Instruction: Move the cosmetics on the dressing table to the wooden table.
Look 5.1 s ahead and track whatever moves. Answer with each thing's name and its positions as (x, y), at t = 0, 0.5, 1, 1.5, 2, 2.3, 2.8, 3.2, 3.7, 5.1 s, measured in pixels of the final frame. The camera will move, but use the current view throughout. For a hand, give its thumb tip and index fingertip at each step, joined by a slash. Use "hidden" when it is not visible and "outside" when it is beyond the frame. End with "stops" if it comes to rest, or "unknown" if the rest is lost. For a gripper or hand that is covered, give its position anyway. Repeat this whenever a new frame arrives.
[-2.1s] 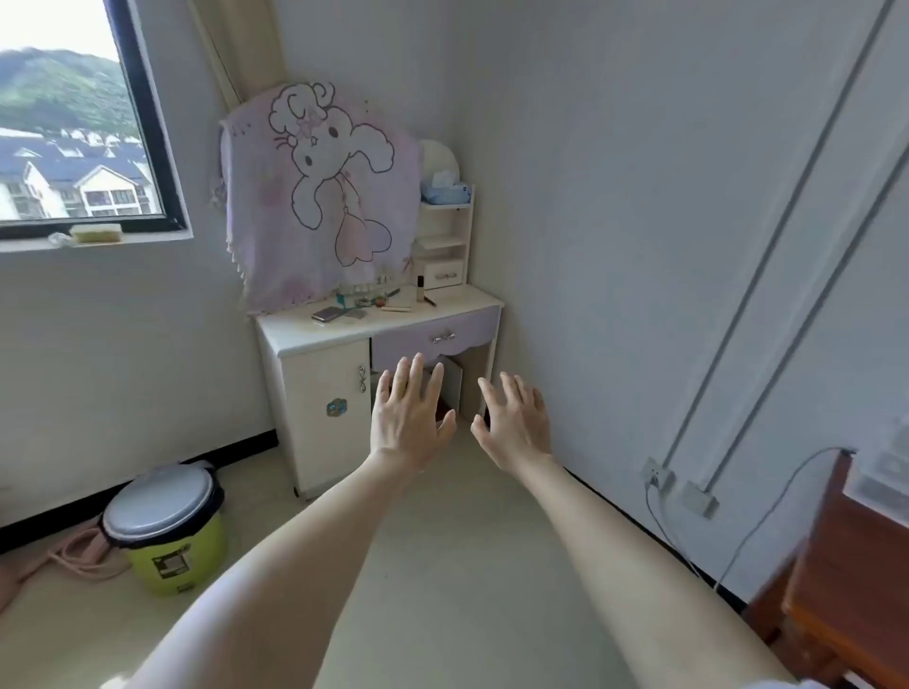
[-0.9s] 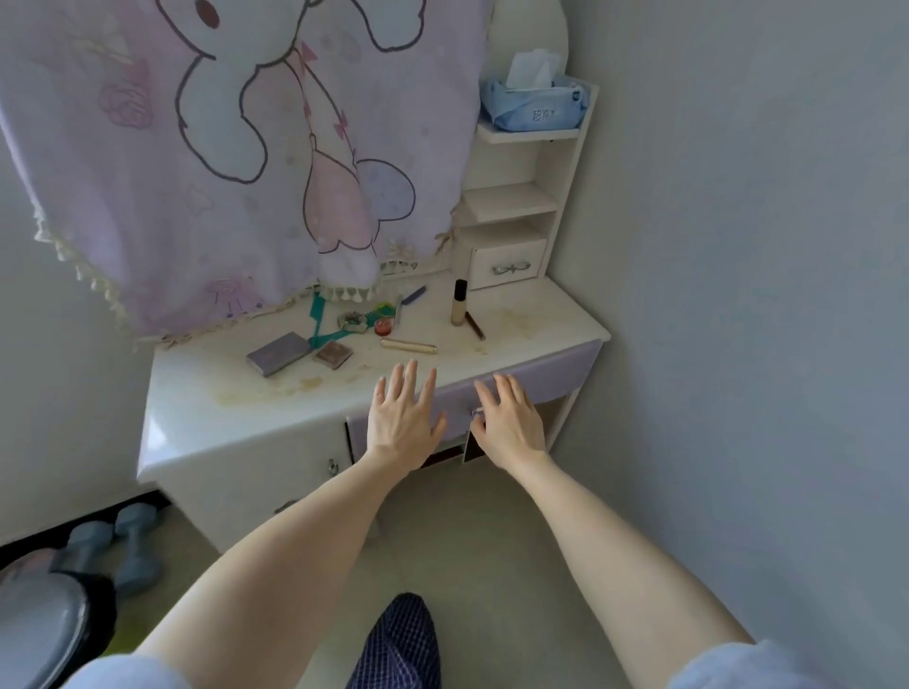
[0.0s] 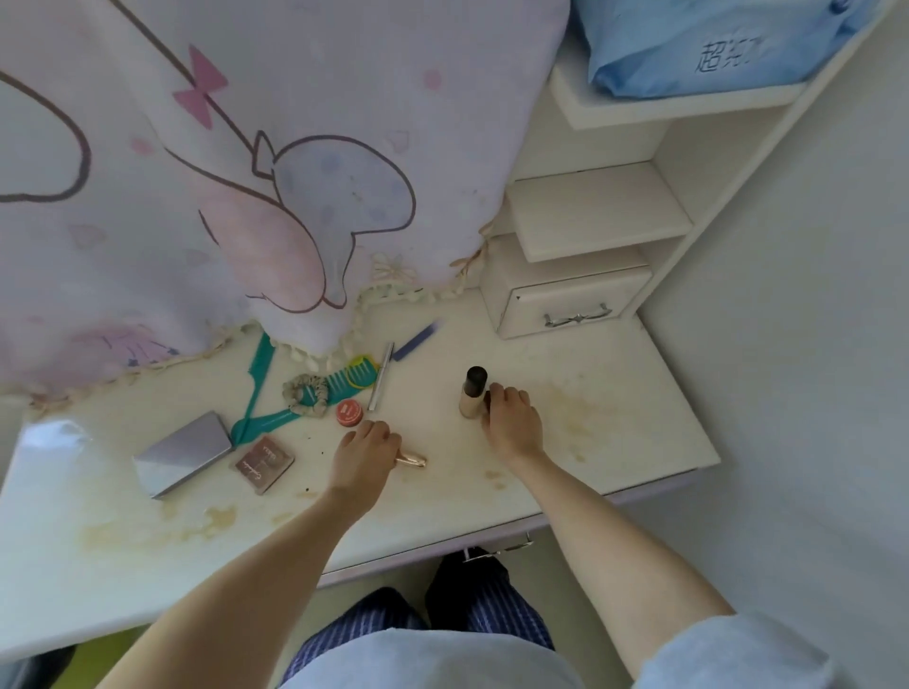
gold mascara tube: (403, 457) (412, 369) (400, 369) (395, 382) (429, 362) (521, 395) outside hidden hidden hidden
brown lip gloss with white cap: (487, 402) (541, 376) (406, 402) (385, 393) (418, 372) (510, 399) outside hidden hidden hidden
foundation bottle with black cap: (473, 393) (473, 393) (473, 393) (473, 392) (488, 382) (571, 431) outside hidden hidden hidden
left hand: (380, 486)/(382, 469) (427, 378)/(414, 382) (402, 374)/(411, 383) (405, 393)/(394, 403) (429, 377)/(424, 384) (515, 409)/(506, 413) outside unknown
right hand: (492, 405)/(495, 395) (534, 393)/(539, 383) (409, 413)/(409, 405) (457, 412)/(496, 376) (466, 394)/(474, 383) (550, 423)/(556, 422) outside unknown

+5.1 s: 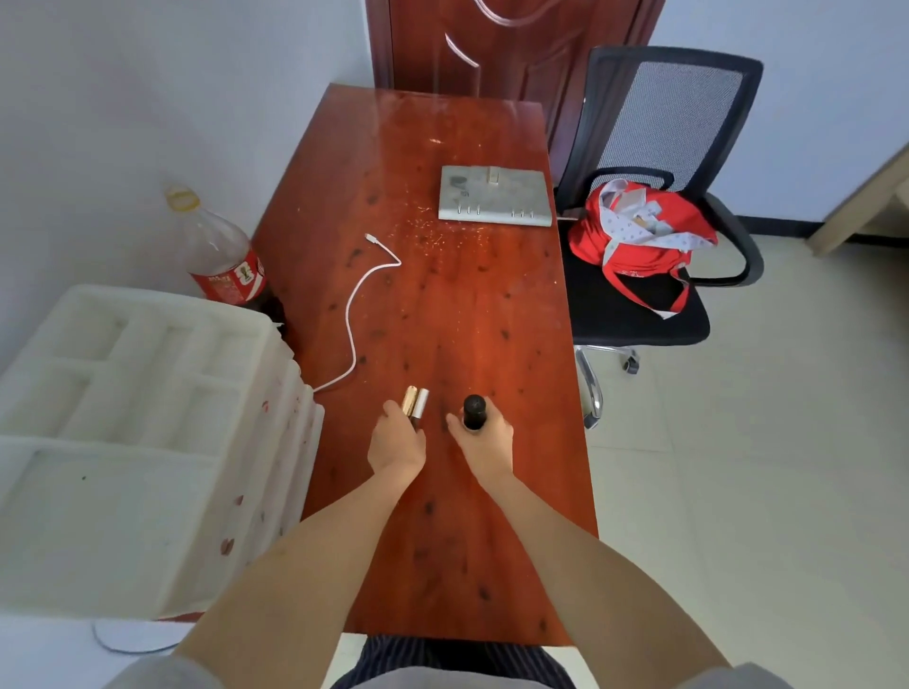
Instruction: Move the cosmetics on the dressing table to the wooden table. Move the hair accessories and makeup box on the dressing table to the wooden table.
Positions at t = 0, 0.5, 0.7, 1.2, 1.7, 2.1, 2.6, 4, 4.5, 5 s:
gold mascara tube: (409, 402) (411, 409) (412, 409) (417, 420) (412, 430) stops
brown lip gloss with white cap: (418, 415) (421, 422) (419, 422) (424, 443) (423, 436) stops
foundation bottle with black cap: (474, 418) (479, 427) (467, 422) (448, 415) stops
left hand: (417, 427)/(396, 411) (417, 433)/(397, 413) (416, 429)/(398, 410) (409, 441)/(412, 422) (424, 465)/(410, 417) (420, 451)/(409, 390) (288, 636)/(205, 573) unknown
right hand: (449, 418)/(464, 422) (460, 446)/(479, 411) (451, 441)/(469, 405) (436, 435)/(455, 388) (458, 455)/(477, 415) (487, 425)/(507, 378) (390, 502)/(365, 426) unknown

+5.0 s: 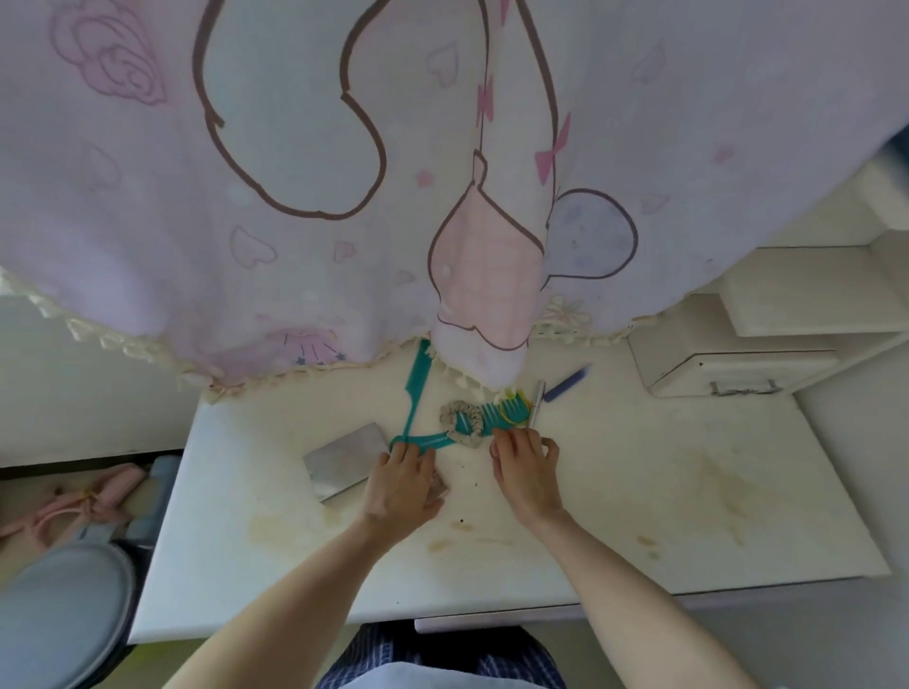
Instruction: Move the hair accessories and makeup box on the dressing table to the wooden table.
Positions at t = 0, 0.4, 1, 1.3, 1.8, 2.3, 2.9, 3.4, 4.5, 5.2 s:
small square eyeshadow palette: (433, 484) (435, 482) (435, 461) (493, 470) outside outside hidden hidden hidden hidden
beige scrunchie: (462, 420) (459, 420) (462, 428) (536, 449) outside hidden hidden hidden hidden hidden
left hand: (437, 515)/(421, 464) (424, 526)/(420, 471) (431, 486)/(429, 435) (477, 493)/(497, 446) outside outside unknown
right hand: (500, 472)/(498, 446) (479, 460)/(477, 434) (476, 472)/(473, 446) (541, 464)/(544, 468) outside unknown

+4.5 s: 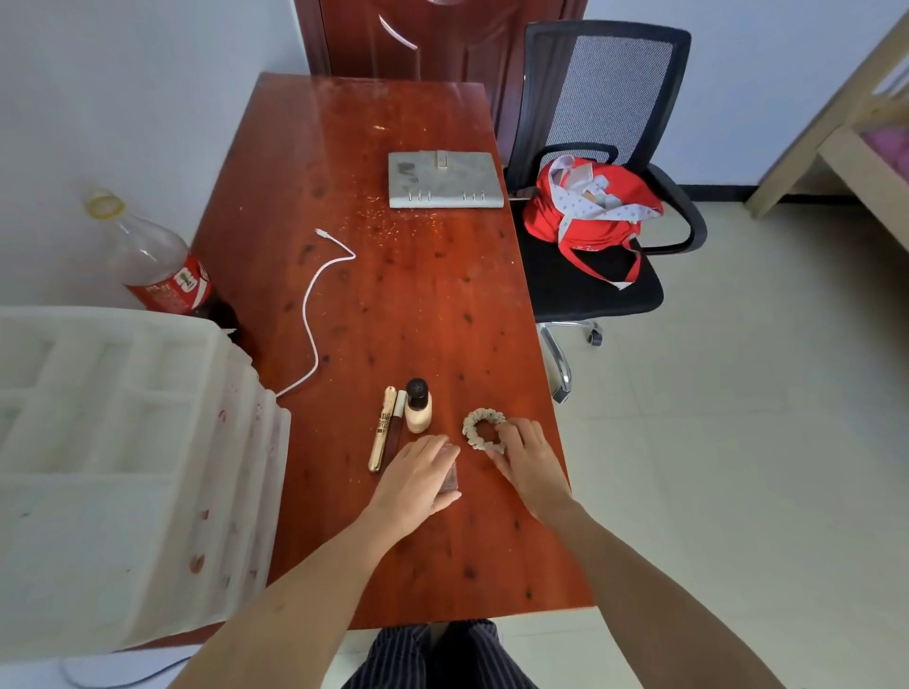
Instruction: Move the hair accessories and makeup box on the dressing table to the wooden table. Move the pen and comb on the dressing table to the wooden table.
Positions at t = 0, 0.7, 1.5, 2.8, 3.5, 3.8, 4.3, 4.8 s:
small square eyeshadow palette: (445, 473) (428, 465) stops
left hand: (454, 501)/(452, 454) (445, 516)/(455, 471) (432, 503)/(432, 452) unknown
right hand: (490, 443)/(500, 435) (489, 463)/(488, 440) (481, 459)/(480, 426) unknown

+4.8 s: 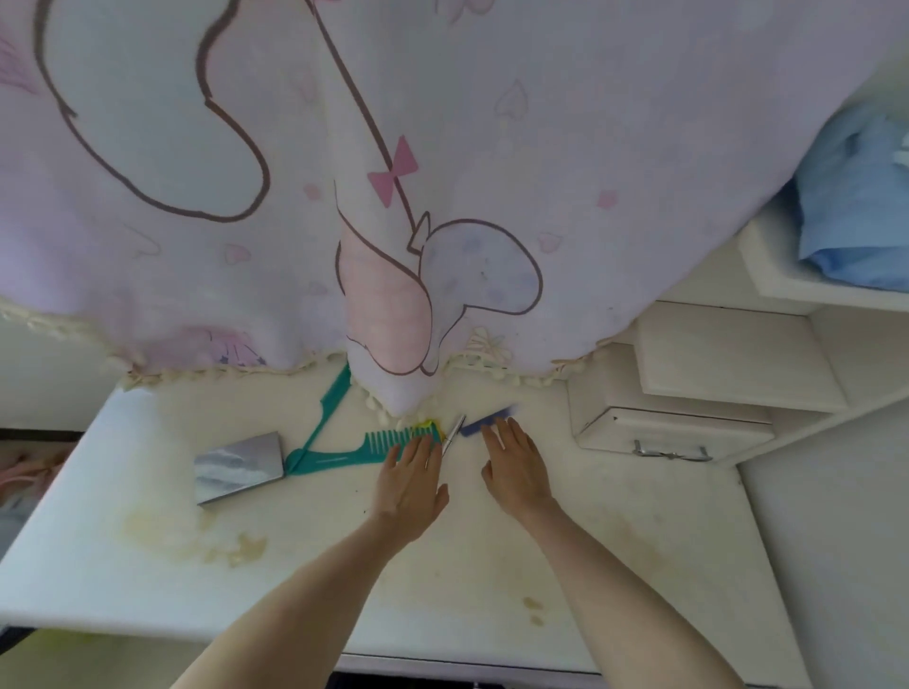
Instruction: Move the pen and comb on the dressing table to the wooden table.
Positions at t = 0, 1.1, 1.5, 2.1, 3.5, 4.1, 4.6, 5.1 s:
slim silver-white makeup pen: (452, 435) (444, 457) (455, 470) (492, 447) hidden hidden hidden hidden
blue makeup pen: (486, 422) (496, 450) (499, 457) (531, 442) hidden hidden hidden hidden
left hand: (444, 480)/(435, 434) (414, 469)/(415, 459) (426, 478)/(422, 462) (460, 487)/(453, 462) unknown
right hand: (491, 487)/(486, 445) (517, 492)/(514, 473) (515, 497)/(515, 478) (522, 479)/(540, 473) unknown

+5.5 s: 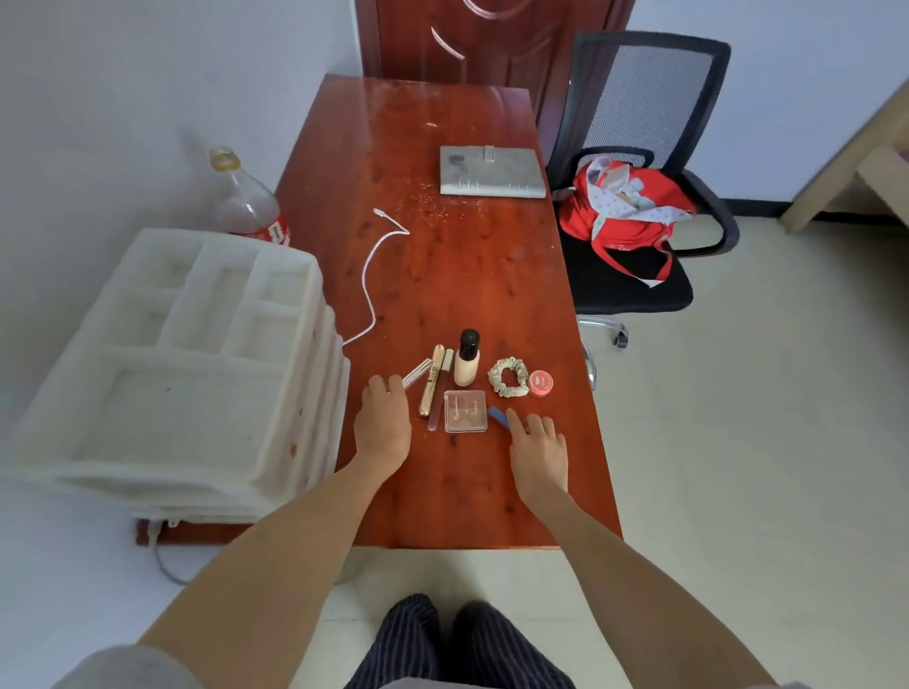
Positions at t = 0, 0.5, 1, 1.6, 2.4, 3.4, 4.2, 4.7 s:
slim silver-white makeup pen: (412, 376) (424, 364) (429, 369) (429, 369) hidden hidden hidden hidden
left hand: (398, 408)/(396, 377) (426, 402)/(419, 376) (439, 407)/(425, 372) (439, 403)/(423, 362) outside unknown
right hand: (520, 456)/(516, 424) (507, 437)/(511, 409) (495, 443)/(505, 412) (503, 418)/(509, 379) outside/(142, 653) unknown

